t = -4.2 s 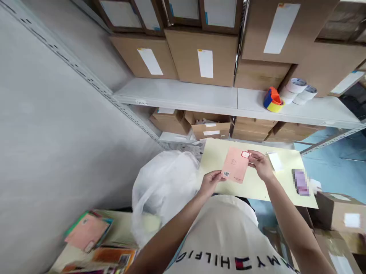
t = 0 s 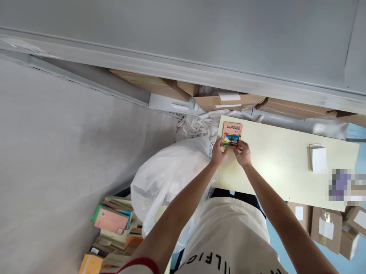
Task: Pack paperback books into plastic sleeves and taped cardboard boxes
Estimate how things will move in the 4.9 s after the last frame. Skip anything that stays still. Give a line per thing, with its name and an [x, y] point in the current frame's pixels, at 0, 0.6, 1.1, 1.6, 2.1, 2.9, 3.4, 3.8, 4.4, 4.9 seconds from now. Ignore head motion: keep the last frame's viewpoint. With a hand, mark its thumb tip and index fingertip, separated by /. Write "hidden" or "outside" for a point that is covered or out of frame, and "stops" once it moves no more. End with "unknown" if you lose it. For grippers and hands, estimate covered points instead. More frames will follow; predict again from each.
orange and blue tape dispenser: outside outside outside outside [300, 172] [302, 168] stops
white foam plastic sleeve: hidden hidden hidden hidden hidden hidden hidden [169, 229] outside hidden
left hand: [226, 148]/[224, 138] [234, 151]/[231, 137] outside outside [305, 180]/[296, 171] [297, 184]/[287, 173] [211, 221]/[208, 209] [180, 209]/[181, 204] outside/[134, 266] outside
right hand: [234, 147]/[236, 139] [250, 150]/[256, 139] outside unknown

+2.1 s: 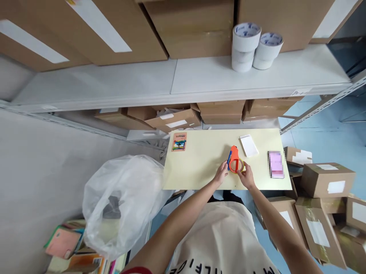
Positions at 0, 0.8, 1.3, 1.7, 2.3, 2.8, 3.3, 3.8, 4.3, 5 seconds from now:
white foam plastic sleeve: hidden hidden hidden [97, 224] outside outside [34, 266] [165, 193] [190, 173] [193, 172]
left hand: [228, 162]/[229, 160] [226, 169]/[226, 166] [137, 211]/[140, 204] [124, 217]/[127, 213] [41, 248]/[47, 242] outside [30, 223]/[18, 207] [181, 193]/[182, 176] [190, 181]/[189, 170] [186, 177]/[178, 169]
right hand: [237, 169]/[242, 162] [242, 167]/[249, 158] [181, 183]/[182, 177] [125, 216]/[122, 219] outside outside [159, 182]/[173, 170] unknown

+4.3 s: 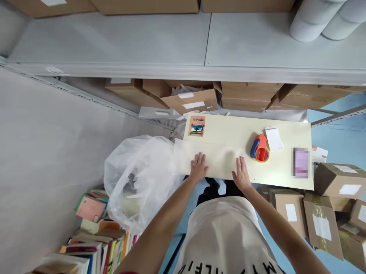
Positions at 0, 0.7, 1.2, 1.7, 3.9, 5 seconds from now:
small pink paperback book: [197, 126] [197, 126] [195, 127] [201, 131] [244, 162] [232, 161]
left hand: [207, 166]/[205, 155] [202, 162]/[194, 153] [189, 132]/[190, 130] [195, 140]/[197, 137] unknown
right hand: [234, 170]/[237, 157] [234, 168]/[237, 156] [198, 132]/[202, 130] [207, 139]/[210, 135] [242, 168]/[244, 164] [236, 167]/[237, 161]

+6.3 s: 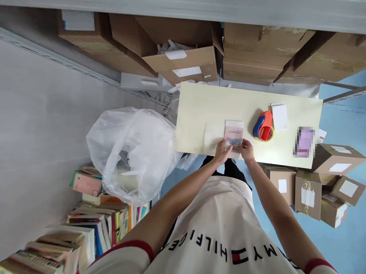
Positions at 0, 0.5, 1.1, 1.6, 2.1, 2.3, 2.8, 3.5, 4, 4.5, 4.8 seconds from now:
small pink paperback book: [233, 139] [224, 128] [221, 132] [192, 100] [188, 97] stops
white foam plastic sleeve: [226, 138] [224, 128] [221, 132] [192, 100] [188, 97] stops
left hand: [232, 145]/[229, 140] [219, 134]/[222, 139] [211, 135]/[214, 134] [184, 106]/[187, 104] [188, 111]/[184, 106] [196, 126]/[193, 119] [193, 186]/[191, 177] outside outside outside outside
right hand: [238, 145]/[240, 140] [219, 140]/[223, 134] [226, 142]/[229, 137] [196, 119]/[198, 109] [195, 120]/[199, 108] [204, 134]/[207, 125] [211, 171]/[210, 164] outside outside outside outside

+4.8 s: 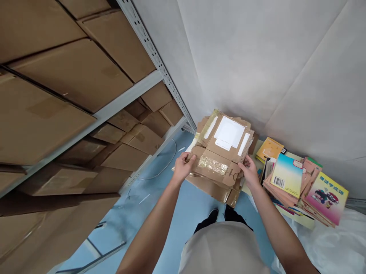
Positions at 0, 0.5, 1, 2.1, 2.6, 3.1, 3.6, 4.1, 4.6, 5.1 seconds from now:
small cardboard box with white labels: [223, 149] [233, 174] outside outside outside outside outside outside outside outside
left hand: [195, 156]/[195, 157] [168, 191]/[175, 185] outside outside outside unknown
right hand: [239, 162]/[245, 154] [267, 234]/[316, 222] outside outside unknown

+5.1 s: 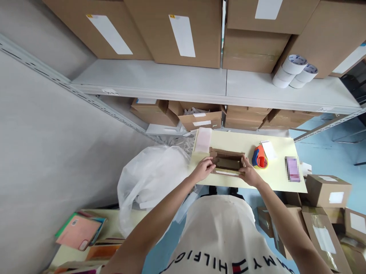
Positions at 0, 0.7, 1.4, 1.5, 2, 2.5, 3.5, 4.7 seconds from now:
orange and blue tape dispenser: [260, 158] [260, 158] [260, 158] [260, 158] [260, 158] [259, 155] [244, 158] [252, 162]
left hand: [216, 165]/[212, 170] [211, 167]/[213, 155] [213, 163]/[210, 156] [213, 163]/[209, 155] [227, 168]/[220, 151] [230, 167]/[224, 150] [231, 155]/[232, 154] [214, 162]/[213, 164]
right hand: [236, 176]/[236, 176] [239, 182]/[243, 164] [245, 166]/[251, 154] [245, 166]/[246, 155] [240, 155]/[238, 149] [252, 159]/[260, 152] [249, 151]/[248, 156] [253, 161]/[255, 160]

